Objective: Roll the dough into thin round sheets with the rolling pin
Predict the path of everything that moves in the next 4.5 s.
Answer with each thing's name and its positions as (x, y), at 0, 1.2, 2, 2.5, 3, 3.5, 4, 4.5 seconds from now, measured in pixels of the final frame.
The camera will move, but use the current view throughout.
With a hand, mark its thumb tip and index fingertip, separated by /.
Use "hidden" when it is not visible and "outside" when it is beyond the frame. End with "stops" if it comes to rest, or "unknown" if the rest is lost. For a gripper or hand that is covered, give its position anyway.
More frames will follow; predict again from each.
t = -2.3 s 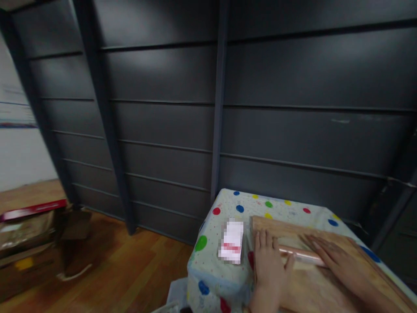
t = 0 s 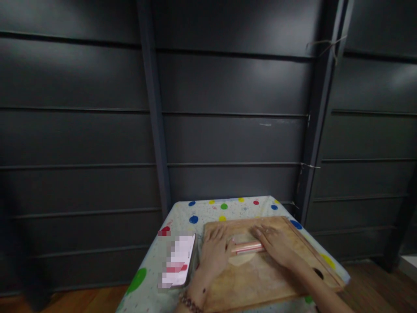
wooden rolling pin with red and white label: (247, 248) (246, 246) (248, 249) (243, 239) (242, 238) (241, 251) (240, 256) (243, 245)
left hand: (231, 241)/(231, 232) (231, 240)/(231, 226) (233, 244)/(233, 232) (229, 222)/(223, 215) (229, 220)/(225, 213) (234, 227)/(225, 217) (224, 237)/(226, 226) (228, 224)/(228, 214)
right hand: (263, 241)/(254, 232) (262, 238)/(254, 231) (267, 243)/(255, 232) (254, 225)/(249, 220) (261, 221)/(258, 222) (267, 253)/(259, 240) (257, 263)/(257, 247) (265, 244)/(256, 235)

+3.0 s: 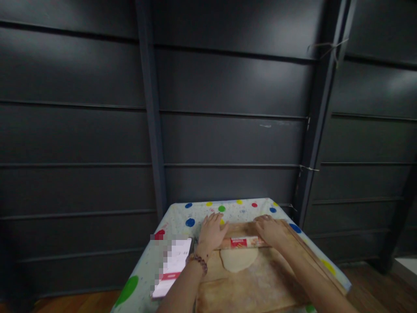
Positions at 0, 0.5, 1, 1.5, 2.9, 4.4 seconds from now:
wooden rolling pin with red and white label: (240, 243) (239, 256) (238, 262) (241, 250) (238, 260) (249, 256)
left hand: (227, 223)/(223, 216) (232, 231)/(223, 220) (222, 242)/(225, 230) (227, 227)/(226, 217) (219, 242)/(222, 236) (233, 262)/(228, 246)
right hand: (260, 225)/(257, 225) (266, 259)/(258, 245) (257, 270)/(256, 253) (264, 249)/(255, 239) (261, 265)/(252, 251) (258, 246)/(249, 234)

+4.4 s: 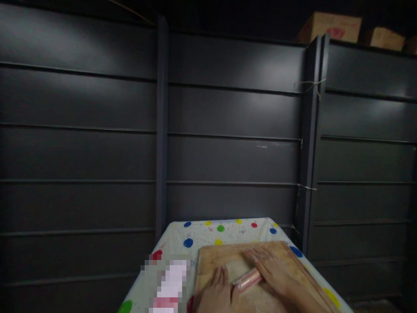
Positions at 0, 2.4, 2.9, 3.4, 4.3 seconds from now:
wooden rolling pin with red and white label: (248, 281) (266, 224) stops
flat round sheet of dough: (239, 276) (239, 272) (238, 272) (234, 266) (232, 269)
left hand: (231, 287)/(226, 269) (237, 278)/(249, 279) (233, 282)/(241, 273) (231, 259)/(234, 265) (233, 265)/(233, 253)
right hand: (256, 270)/(248, 256) (274, 241)/(269, 243) stops

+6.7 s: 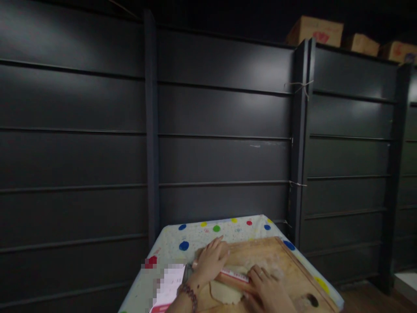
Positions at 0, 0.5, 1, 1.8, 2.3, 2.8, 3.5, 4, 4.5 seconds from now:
wooden rolling pin with red and white label: (233, 276) (231, 276) (229, 285) (233, 276) (233, 279) (232, 282) (228, 300) (233, 275) (230, 273)
right hand: (249, 293)/(245, 282) (245, 271)/(238, 258) (251, 287)/(237, 269) (245, 257)/(241, 247) unknown

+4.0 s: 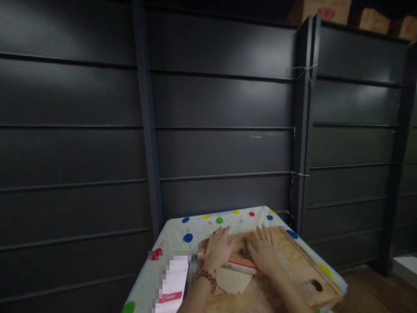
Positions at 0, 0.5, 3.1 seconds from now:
wooden rolling pin with red and white label: (237, 264) (235, 263) (266, 217)
flat round sheet of dough: (233, 276) (233, 276) (236, 262)
left hand: (232, 240)/(231, 230) (229, 234)/(226, 232) (230, 243)/(232, 244)
right hand: (250, 244)/(249, 236) (237, 273)/(230, 248) (269, 233)/(267, 241)

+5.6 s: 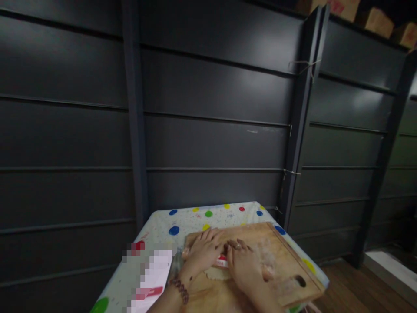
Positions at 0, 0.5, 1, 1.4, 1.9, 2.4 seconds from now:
wooden rolling pin with red and white label: (223, 262) (223, 269) (223, 257) (223, 272) stops
left hand: (220, 247)/(226, 236) (216, 253)/(223, 240) (219, 239)/(224, 229) (215, 262)/(223, 247) (214, 267)/(223, 250) (217, 259)/(224, 244)
right hand: (233, 254)/(226, 248) (229, 260)/(221, 251) (228, 245)/(222, 236) (228, 268)/(219, 260) (228, 278)/(220, 261) (227, 269)/(220, 255)

